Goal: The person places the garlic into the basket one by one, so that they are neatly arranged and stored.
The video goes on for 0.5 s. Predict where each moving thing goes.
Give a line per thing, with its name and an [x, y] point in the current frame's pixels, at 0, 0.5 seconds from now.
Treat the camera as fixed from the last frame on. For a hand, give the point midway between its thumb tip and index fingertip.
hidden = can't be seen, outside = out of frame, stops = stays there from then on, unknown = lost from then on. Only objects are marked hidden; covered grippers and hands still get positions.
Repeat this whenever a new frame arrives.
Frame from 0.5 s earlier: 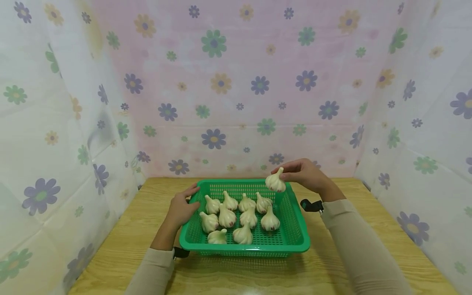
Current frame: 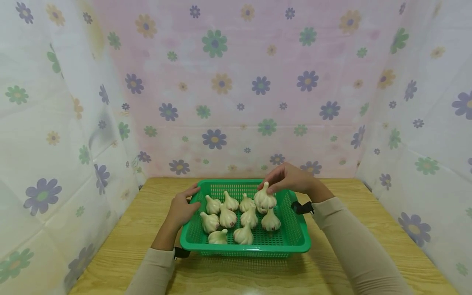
white garlic bulb: [265, 199] [262, 221]
right hand: [270, 191] [266, 215]

